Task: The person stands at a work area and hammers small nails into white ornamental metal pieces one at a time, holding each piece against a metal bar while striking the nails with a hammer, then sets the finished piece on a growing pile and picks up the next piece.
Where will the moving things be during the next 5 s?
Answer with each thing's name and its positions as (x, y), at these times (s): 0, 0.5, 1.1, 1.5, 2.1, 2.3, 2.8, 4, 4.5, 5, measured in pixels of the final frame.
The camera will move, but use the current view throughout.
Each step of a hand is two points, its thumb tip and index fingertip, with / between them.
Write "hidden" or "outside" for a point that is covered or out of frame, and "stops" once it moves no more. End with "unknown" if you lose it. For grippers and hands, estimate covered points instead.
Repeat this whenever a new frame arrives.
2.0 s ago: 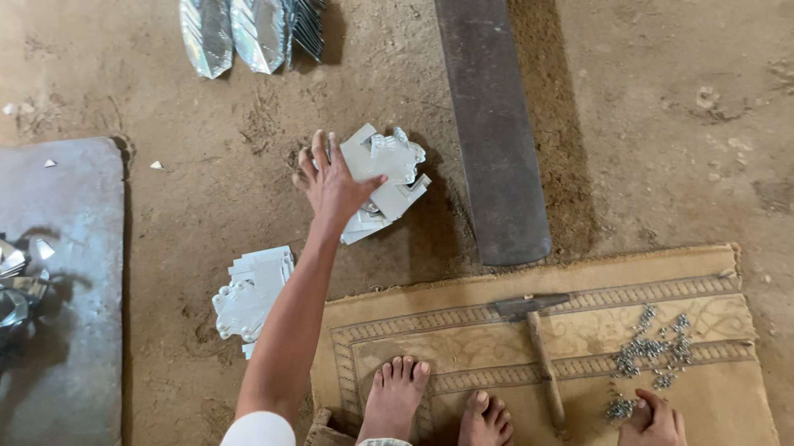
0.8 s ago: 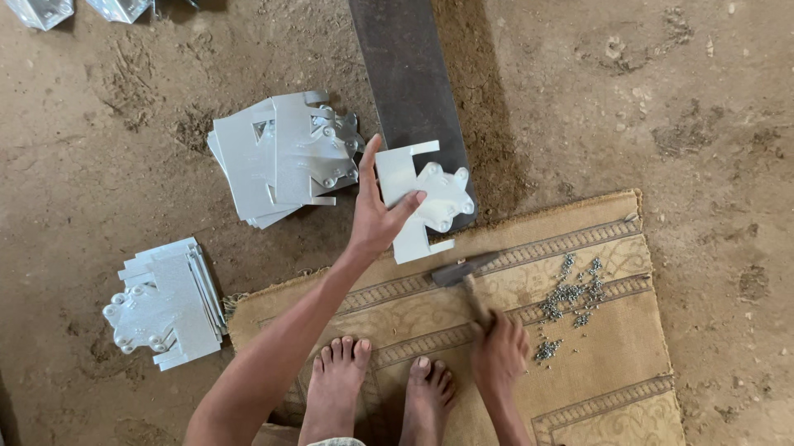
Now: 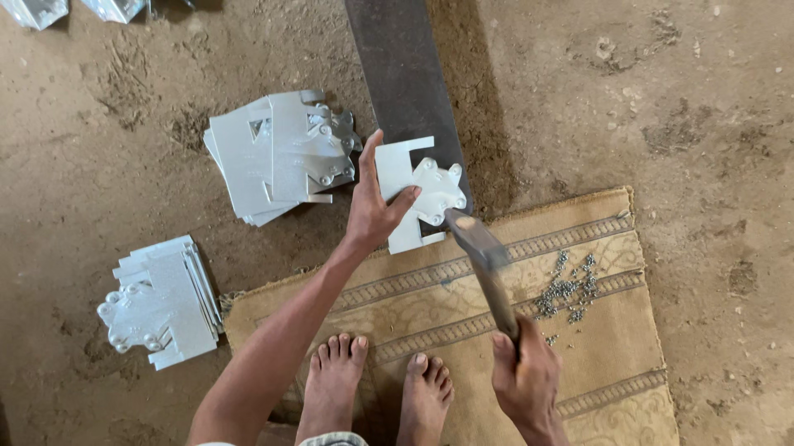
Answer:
hammer with wooden handle: (491, 282) (475, 270) (484, 280) (484, 280) (518, 298) (538, 308) (717, 409) (475, 287) (477, 299) (498, 286)
white ornamental metal piece: (416, 193) (416, 190) (404, 203) (403, 200) (406, 202) (407, 200) (407, 201) (396, 231) stops
left hand: (417, 187)/(374, 129) (416, 187)/(374, 130) (406, 196)/(364, 137) (398, 191)/(360, 143) (406, 199)/(367, 141) (405, 197)/(369, 138) (406, 196)/(371, 138) (396, 217)/(369, 164) (398, 219)/(375, 161) (398, 214)/(376, 157)
right hand: (504, 327)/(513, 317) (476, 310)/(482, 306) (555, 271)/(559, 271) (452, 228)/(454, 217) (515, 363)/(513, 355) (504, 336)/(507, 330) (608, 387)/(606, 370) (443, 256)/(444, 250) (487, 336)/(500, 334) (500, 336)/(501, 335)

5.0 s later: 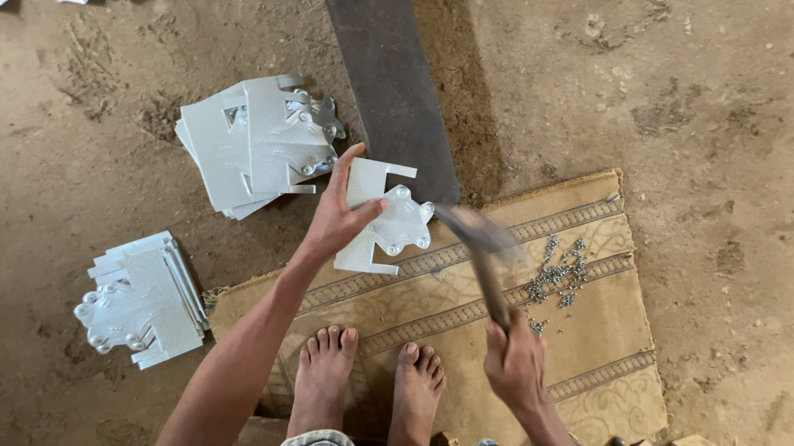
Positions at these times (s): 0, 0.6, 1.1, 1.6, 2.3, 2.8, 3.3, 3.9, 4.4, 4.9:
hammer with wooden handle: (486, 275) (499, 275) (518, 281) (466, 263) (464, 288) (464, 288) (470, 300) (476, 258) (479, 261) (504, 292)
white ornamental metal piece: (385, 218) (375, 218) (376, 220) (378, 217) (406, 237) (378, 249) (394, 235) (387, 235) stops
left hand: (384, 204)/(359, 145) (379, 204)/(356, 146) (380, 202)/(359, 144) (389, 201)/(363, 139) (402, 224)/(391, 165) (378, 237)/(367, 169) (402, 223)/(390, 162) stops
right hand: (489, 324)/(491, 323) (502, 332)/(506, 334) (518, 323)/(527, 319) (473, 304)/(483, 298) (531, 295)/(534, 288) (422, 240)/(427, 223) (484, 335)/(495, 331) (489, 319)/(494, 319) (495, 319)/(501, 314) (489, 300)/(500, 284)

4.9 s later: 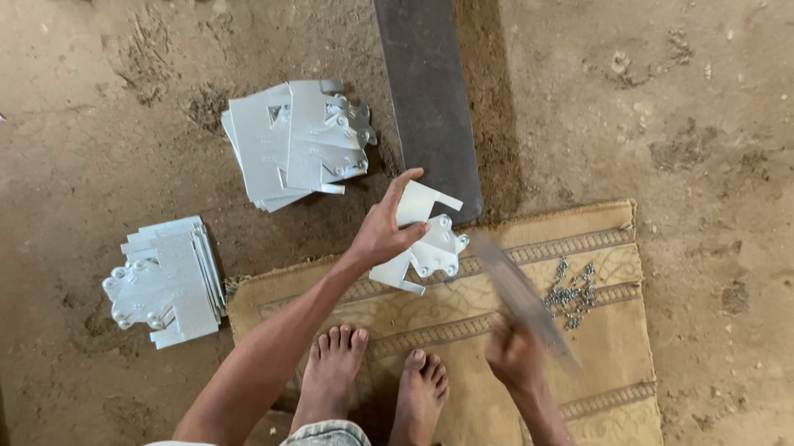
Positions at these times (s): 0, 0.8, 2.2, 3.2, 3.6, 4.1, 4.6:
hammer with wooden handle: (519, 307) (470, 310) (470, 310) (485, 311) (482, 272) (564, 361) (505, 282)
white ornamental metal piece: (419, 239) (164, 284) (164, 291) stops
white ornamental metal piece: (323, 138) (323, 138) (312, 121) (428, 187) (430, 187) (429, 188) (417, 196)
left hand: (425, 227)/(416, 169) (214, 245)/(182, 210) (298, 145)/(270, 93) (426, 190)/(383, 132) (426, 189)/(387, 131) (425, 188)/(387, 129) (417, 196)/(381, 135)
right hand: (501, 314)/(513, 301) (528, 325)/(536, 329) (517, 333)/(521, 328) (488, 355)/(489, 356) (481, 321)/(487, 320) (504, 331)/(502, 321) (545, 304)/(548, 301)

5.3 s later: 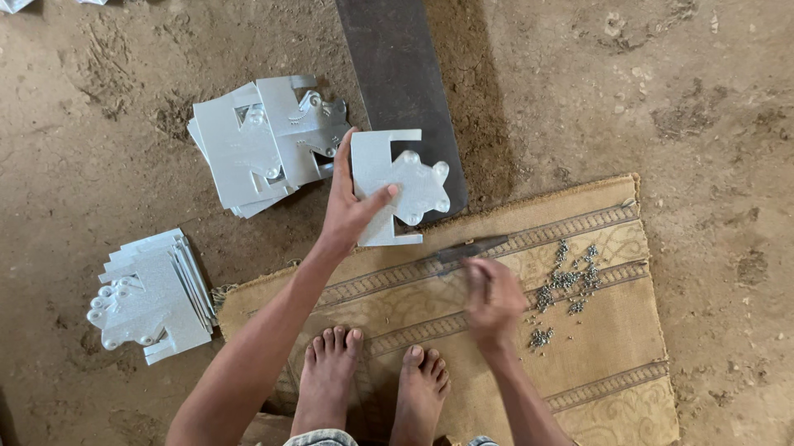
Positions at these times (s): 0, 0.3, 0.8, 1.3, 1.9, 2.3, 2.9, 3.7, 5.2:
hammer with wooden handle: (474, 270) (474, 270) (524, 305) (553, 338) (670, 402) (461, 298) (456, 334) stops
white ornamental metal piece: (397, 188) (396, 187) (398, 184) (398, 183) (399, 183) (400, 213) (416, 289) (410, 276) (397, 217)
left hand: (395, 189)/(351, 131) (395, 188)/(352, 133) (395, 188)/(353, 124) (396, 185)/(353, 123) (395, 185)/(354, 123) (397, 212)/(359, 149) (414, 284)/(392, 214) (408, 280)/(366, 193) (393, 216)/(357, 156)
right hand: (478, 267)/(478, 261) (457, 251)/(472, 239) (513, 357)/(505, 348) (517, 349)/(512, 351) (549, 364)/(563, 340) (469, 328)/(478, 325) (471, 326)/(481, 324) (474, 313)/(479, 291) (561, 286)/(565, 285)

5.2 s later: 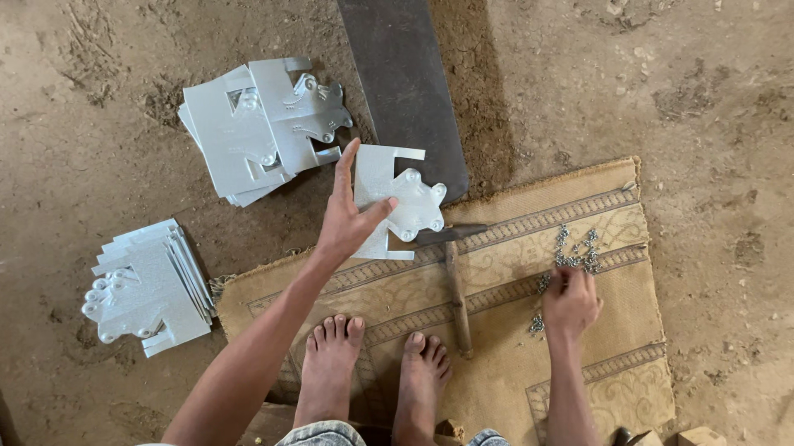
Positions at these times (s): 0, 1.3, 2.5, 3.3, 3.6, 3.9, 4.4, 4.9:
hammer with wooden handle: (457, 282) (548, 327) (484, 279) (476, 280) (476, 280) (476, 280) (478, 282) (587, 348)
white ornamental metal piece: (397, 203) (392, 201) (391, 200) (408, 218) (409, 216) (404, 229) (409, 218) (414, 214)
left hand: (393, 203)/(355, 142) (390, 199)/(361, 135) (390, 195)/(364, 129) (413, 214)/(395, 147) (409, 216)/(393, 149) (405, 227)/(391, 156) (412, 216)/(393, 145) (418, 213)/(398, 141)
right hand: (560, 271)/(564, 270) (516, 346)/(510, 336) (473, 311)/(486, 299) (584, 298)/(583, 299) (568, 287)/(568, 278) (487, 248)/(487, 244) (475, 296)/(498, 278) (535, 353)/(524, 336)

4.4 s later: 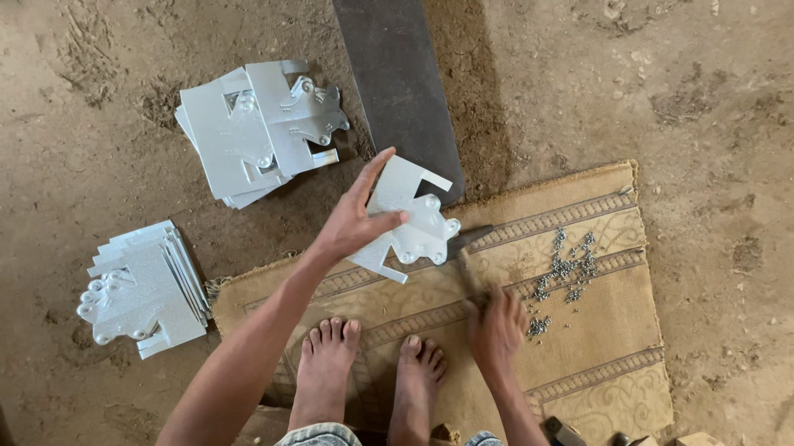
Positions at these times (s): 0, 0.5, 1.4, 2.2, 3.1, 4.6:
hammer with wooden handle: (474, 285) (581, 352) (669, 372) (543, 277) (468, 283) (468, 283)
white ornamental metal piece: (406, 221) (410, 216) (412, 212) (412, 211) (75, 275) (138, 295)
white ornamental metal piece: (295, 116) (295, 116) (295, 116) (295, 116) (295, 116) (233, 134)
left hand: (408, 219)/(389, 148) (414, 215)/(395, 144) (413, 212)/(395, 143) (411, 211)/(394, 141) (122, 280)/(85, 238) (203, 138)/(166, 109)
right hand: (472, 299)/(495, 281) (531, 357)/(520, 339) (547, 370)/(538, 349) (529, 332)/(545, 325) (545, 294)/(550, 298) (549, 305)/(547, 302)

